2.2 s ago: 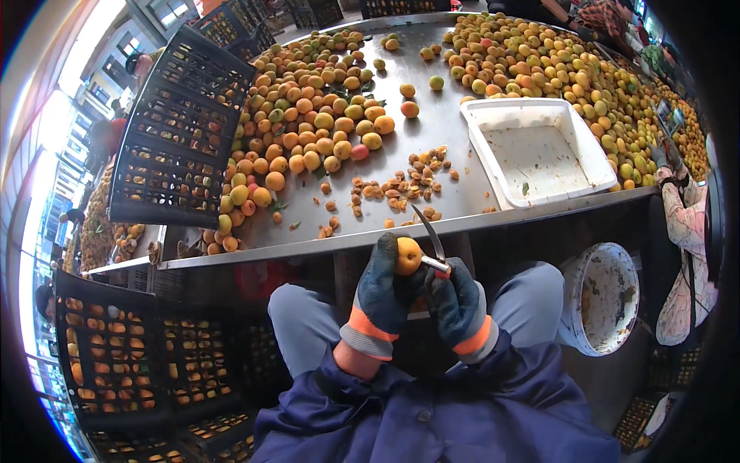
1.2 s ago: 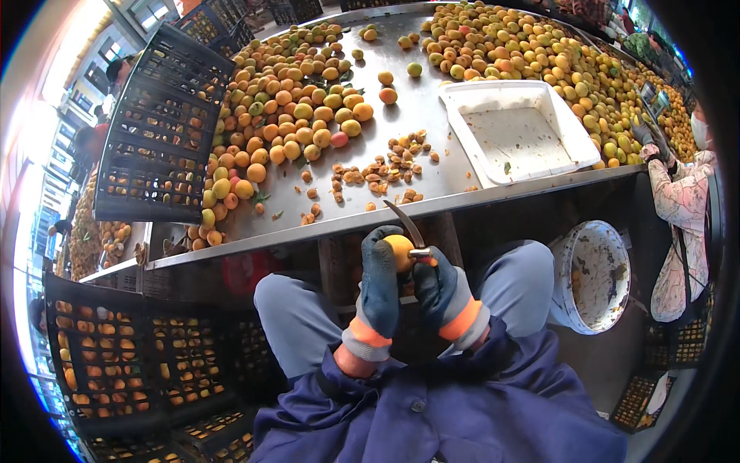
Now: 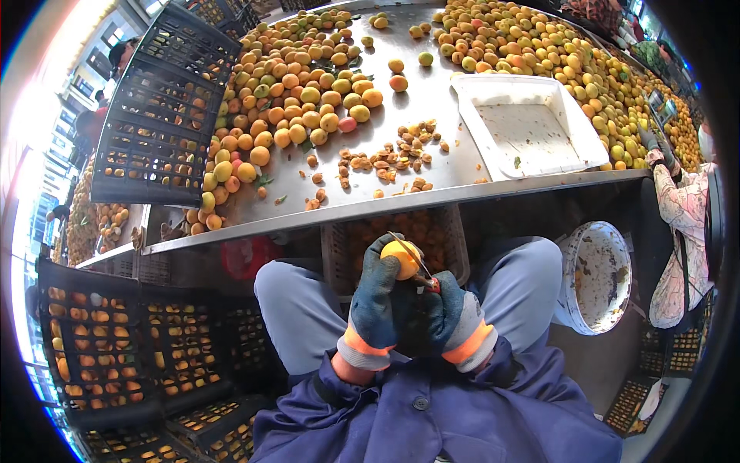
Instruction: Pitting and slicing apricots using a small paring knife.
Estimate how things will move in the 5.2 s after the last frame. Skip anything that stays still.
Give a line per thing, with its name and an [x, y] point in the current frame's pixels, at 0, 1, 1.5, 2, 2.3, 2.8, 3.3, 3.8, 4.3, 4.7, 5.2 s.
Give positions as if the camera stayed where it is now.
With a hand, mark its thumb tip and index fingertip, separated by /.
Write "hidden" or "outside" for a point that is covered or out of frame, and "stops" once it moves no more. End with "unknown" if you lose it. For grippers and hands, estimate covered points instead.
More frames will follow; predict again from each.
red-handled curved paring knife: [427, 275] [432, 281] [431, 289] [438, 285] [435, 287] [436, 294] [435, 295] [439, 290] [462, 243] [438, 255] [462, 235]
orange apricot: [400, 259] [408, 264] [405, 267] [409, 265] [407, 266] [408, 276] [408, 274] [376, 253] [444, 282] [424, 275] [415, 267]
left hand: [389, 257]/[403, 236] [414, 275]/[407, 228] [409, 271]/[387, 219] [425, 280]/[408, 225] [395, 262]/[409, 227] [425, 290]/[413, 231] [429, 281]/[385, 210] [398, 255]/[341, 203] [442, 293]/[427, 253] [435, 272]/[427, 249] [390, 244]/[419, 244]
right hand: [421, 296]/[429, 285] [420, 303]/[426, 298] [419, 312]/[431, 294] [422, 312]/[431, 298] [423, 310]/[435, 292] [426, 315]/[429, 296] [422, 316]/[430, 295] [424, 314]/[428, 301] [455, 268]/[437, 259] [420, 270]/[426, 254] [436, 256]/[440, 240]

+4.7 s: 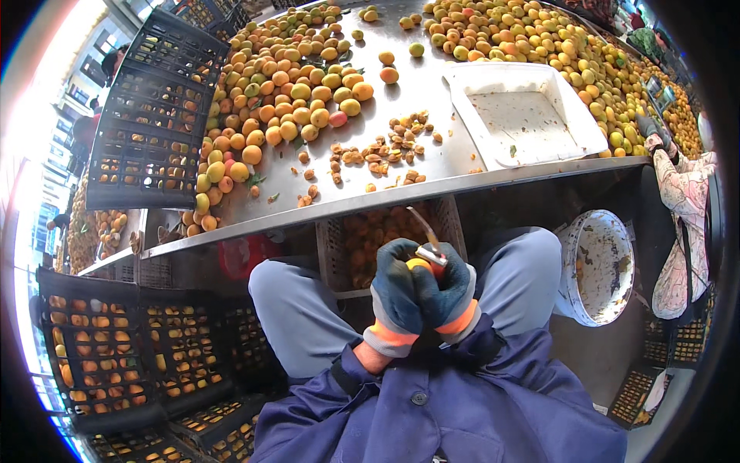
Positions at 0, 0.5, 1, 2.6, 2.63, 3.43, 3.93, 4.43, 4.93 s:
red-handled curved paring knife: [432, 249] [457, 228] [445, 236] [437, 260] [437, 260] [507, 222] [504, 243] [504, 240] [481, 187]
orange apricot: [419, 270] [409, 261] [422, 266] [418, 288] [417, 289] [416, 267] [416, 264] [400, 237] [401, 184]
left hand: [429, 267]/[421, 243] [383, 240]/[413, 238] [410, 257]/[411, 231] [430, 273]/[441, 259] [425, 267]/[444, 260] [408, 260]/[421, 238] [425, 268]/[423, 238] [397, 229]/[405, 207] [393, 178]/[404, 163]
right hand: [414, 265]/[420, 249] [431, 250]/[434, 233] [427, 253]/[427, 239] [425, 274]/[422, 258] [425, 274]/[422, 258] [483, 238]/[475, 230] [466, 246]/[466, 243] [450, 244]/[444, 234] [428, 185]/[423, 184]

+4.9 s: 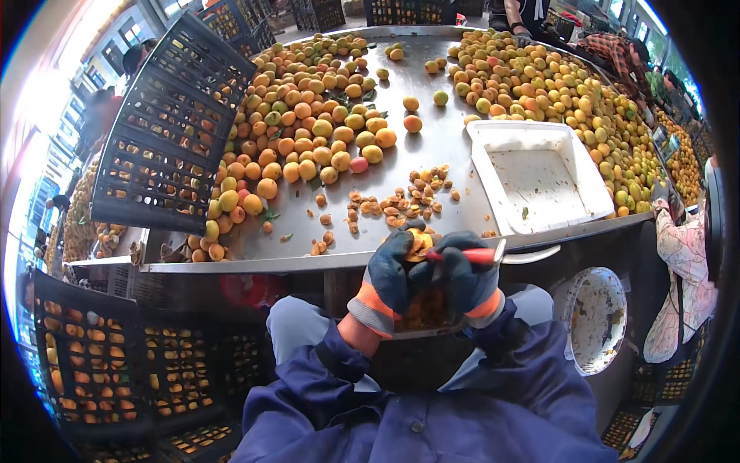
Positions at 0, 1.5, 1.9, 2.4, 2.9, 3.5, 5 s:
red-handled curved paring knife: [496, 256] [500, 201] [501, 212] [481, 214] [476, 216] [476, 213] [442, 199]
orange-green apricot: [413, 124] [413, 124] [413, 124] [413, 124] [413, 124] hidden [423, 201]
yellow apricot: [410, 104] [410, 104] [410, 104] [410, 104] [410, 104] [439, 126] [409, 155]
left hand: [412, 238]/[424, 223] [416, 286]/[421, 238] [282, 75]/[299, 67] [316, 19]/[322, 7] [415, 102]/[398, 78] [437, 130]/[439, 110] [425, 207]/[432, 181]
right hand: [447, 249]/[441, 248] [491, 210]/[478, 201] [498, 221]/[482, 228] [481, 221]/[465, 228] [476, 220]/[462, 233] [476, 220]/[461, 227] [436, 208]/[436, 203]

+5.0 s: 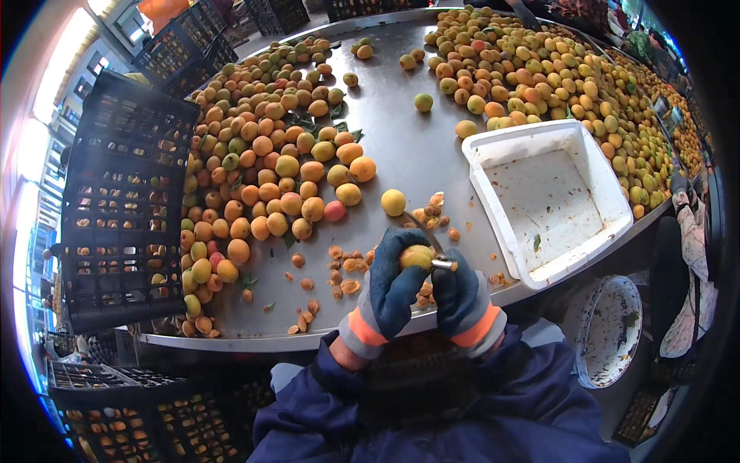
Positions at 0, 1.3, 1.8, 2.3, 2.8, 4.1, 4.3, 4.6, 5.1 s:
red-handled curved paring knife: [439, 257] [430, 280] [424, 285] [431, 288] [431, 286] [431, 294] [434, 294] [437, 290] [469, 258]
orange-green apricot: [416, 259] [404, 267] [404, 274] [410, 271] [410, 270] [401, 273] [402, 276] [406, 267] [445, 291]
left hand: [419, 274]/[425, 237] [397, 267]/[397, 230] [402, 277]/[395, 225] [407, 269]/[399, 219] [391, 266]/[407, 228] [411, 280]/[371, 209] [412, 281]/[371, 211] [418, 276]/[370, 213] [446, 304]/[443, 263]
right hand: [432, 272]/[433, 261] [428, 290]/[433, 286] [424, 294]/[431, 291] [426, 296]/[430, 288] [426, 297]/[430, 292] [425, 302]/[430, 294] [427, 304]/[430, 296] [432, 300]/[439, 293] [454, 285]/[450, 262]

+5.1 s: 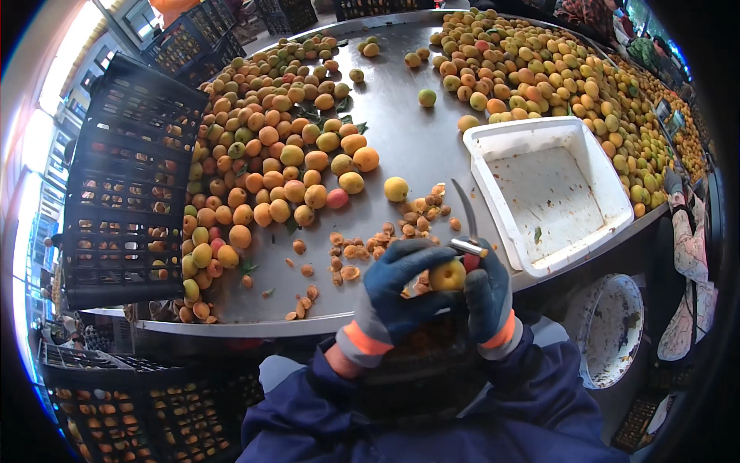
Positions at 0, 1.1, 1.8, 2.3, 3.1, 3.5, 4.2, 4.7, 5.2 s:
red-handled curved paring knife: [471, 242] [460, 274] [481, 245] [463, 259] [475, 275] [440, 274] [428, 271] [439, 268] [472, 224]
orange-green apricot: [446, 275] hidden [447, 277] [444, 273] [440, 296] hidden hidden [433, 286] [414, 327]
left hand: [447, 290]/[445, 246] [447, 281]/[466, 271] [443, 282]/[444, 247] [437, 272]/[448, 252] [446, 282]/[452, 260] [424, 276]/[433, 268] [430, 282]/[434, 273] [425, 287]/[432, 274] [408, 317]/[410, 309]
right hand: [456, 268]/[452, 247] [442, 278]/[448, 274] [457, 262]/[460, 248] [443, 272]/[450, 254] [447, 280]/[451, 263] [436, 277]/[439, 263] [432, 283]/[443, 270] [438, 274]/[447, 266] [446, 249]/[441, 241]

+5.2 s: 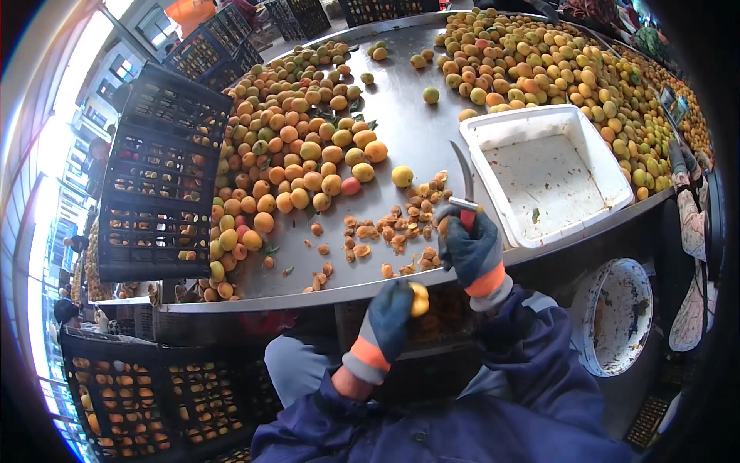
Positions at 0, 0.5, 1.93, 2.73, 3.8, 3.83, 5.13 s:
red-handled curved paring knife: [467, 201] [475, 192] [437, 235] [441, 216] [439, 232] [437, 233] [424, 231]
yellow apricot: [401, 176] [401, 176] [402, 236] [417, 242] [402, 235] stops
left hand: [411, 288]/[414, 282] [389, 246]/[389, 235] [401, 228]/[404, 212] [420, 247]/[423, 229] [399, 232]/[406, 216] [398, 232]/[406, 216] [394, 225]/[398, 212]
right hand: [445, 224]/[440, 218] [456, 208]/[464, 193] [429, 248]/[427, 240] [436, 246]/[431, 221] [436, 245]/[431, 239] [435, 245]/[430, 240] [412, 256]/[410, 243]

